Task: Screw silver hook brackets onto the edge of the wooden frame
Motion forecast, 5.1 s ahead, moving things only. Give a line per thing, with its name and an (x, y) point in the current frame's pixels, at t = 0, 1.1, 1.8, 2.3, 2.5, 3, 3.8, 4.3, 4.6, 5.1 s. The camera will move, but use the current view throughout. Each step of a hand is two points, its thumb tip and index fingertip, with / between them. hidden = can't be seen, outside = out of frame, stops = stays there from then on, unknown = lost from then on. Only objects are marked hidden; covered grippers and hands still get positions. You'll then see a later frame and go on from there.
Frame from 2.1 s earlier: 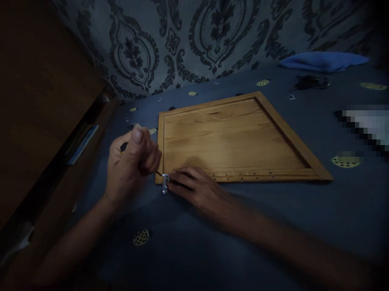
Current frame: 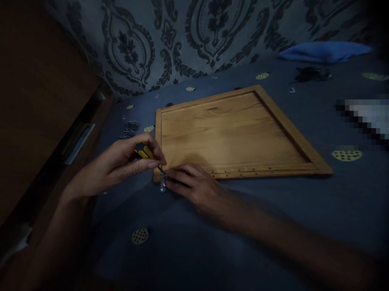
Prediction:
yellow and black screwdriver: (150, 157) hidden (147, 158) (147, 158) (149, 157) (148, 155) (149, 154) (149, 158) (149, 159) (139, 154)

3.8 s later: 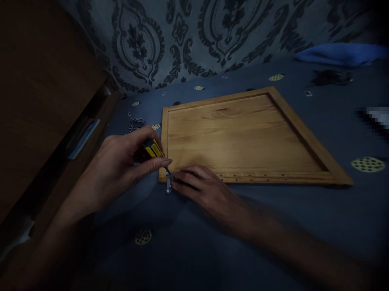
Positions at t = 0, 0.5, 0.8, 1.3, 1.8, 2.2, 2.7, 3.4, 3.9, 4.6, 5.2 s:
yellow and black screwdriver: (159, 154) (159, 158) (158, 159) (150, 153) (156, 160) (157, 166) (157, 167) (154, 166) (157, 166) (160, 162) (150, 160)
left hand: (173, 161)/(163, 154) (169, 161)/(166, 157) (169, 164)/(167, 159) (159, 157)/(155, 154) (163, 164)/(164, 161) (168, 173)/(167, 170) (168, 174)/(167, 172) (162, 170)/(164, 166) (164, 170)/(166, 167) (169, 167)/(165, 164) (155, 163)/(152, 159)
right hand: (182, 190)/(168, 185) (181, 191)/(168, 185) (180, 191)/(167, 186) (181, 191)/(168, 186) (181, 190)/(168, 186) (181, 191)/(166, 187) (177, 195)/(163, 191) stops

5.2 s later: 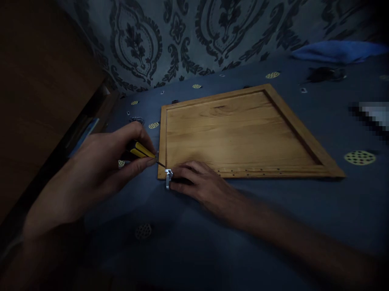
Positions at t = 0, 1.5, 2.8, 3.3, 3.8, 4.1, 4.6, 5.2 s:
yellow and black screwdriver: (148, 154) (152, 157) (152, 161) (155, 157) (155, 157) (155, 157) (161, 148) (163, 147)
left hand: (153, 157)/(150, 154) (156, 159)/(156, 156) (157, 162)/(157, 162) (160, 161)/(159, 158) unknown

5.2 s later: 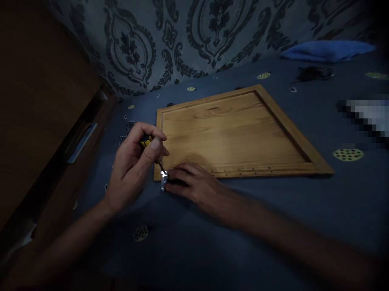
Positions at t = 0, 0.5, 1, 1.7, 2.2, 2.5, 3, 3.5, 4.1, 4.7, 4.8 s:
yellow and black screwdriver: (153, 151) (155, 150) (149, 154) (148, 158) (137, 161) (137, 156) (144, 162) (158, 171) (157, 149) (148, 151) (148, 151)
left hand: (162, 137)/(163, 140) (175, 110)/(165, 145) (160, 113)/(156, 141) (150, 127)/(156, 148) (135, 125)/(144, 150) (134, 122)/(141, 140) (125, 153)/(136, 156) (149, 169)/(147, 174) (152, 158)/(152, 158) (112, 153)/(118, 154) (112, 157)/(118, 156)
right hand: (171, 193)/(162, 188) (171, 193)/(161, 189) (171, 192)/(160, 187) (172, 192)/(161, 187) (176, 188)/(162, 189) (184, 178)/(167, 178) (179, 180)/(170, 178) (178, 180)/(168, 177) (181, 180)/(167, 176) stops

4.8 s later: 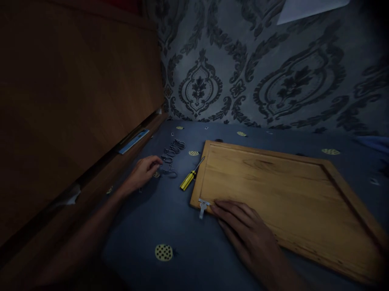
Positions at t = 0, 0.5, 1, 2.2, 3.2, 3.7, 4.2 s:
silver hook bracket: (169, 174) (169, 174) (169, 174) (169, 172) (178, 182) (216, 215) (220, 218)
left hand: (158, 163)/(161, 164) (157, 166)/(160, 167) (160, 168)/(160, 169) (166, 168)/(163, 172) (179, 179)/(177, 178) (219, 209)/(218, 208) (219, 210)/(222, 208)
right hand: (224, 220)/(208, 208) (223, 219)/(208, 207) (224, 218)/(210, 207) (225, 217)/(209, 206) (226, 218)/(211, 207) (227, 226)/(215, 218) (224, 232)/(213, 232)

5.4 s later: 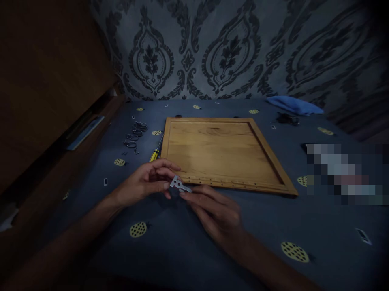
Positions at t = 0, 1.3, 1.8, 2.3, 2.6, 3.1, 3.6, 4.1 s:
left hand: (175, 186)/(180, 170) (172, 172)/(172, 175) (184, 199)/(180, 178) (182, 197)/(180, 175) (182, 195)/(180, 176) (182, 193)/(183, 175) stops
right hand: (192, 198)/(178, 196) (178, 205)/(180, 209) (178, 197)/(179, 200) (176, 189)/(178, 195) (176, 188)/(177, 195) (177, 190)/(177, 198) (195, 188)/(180, 179) (196, 191)/(179, 183)

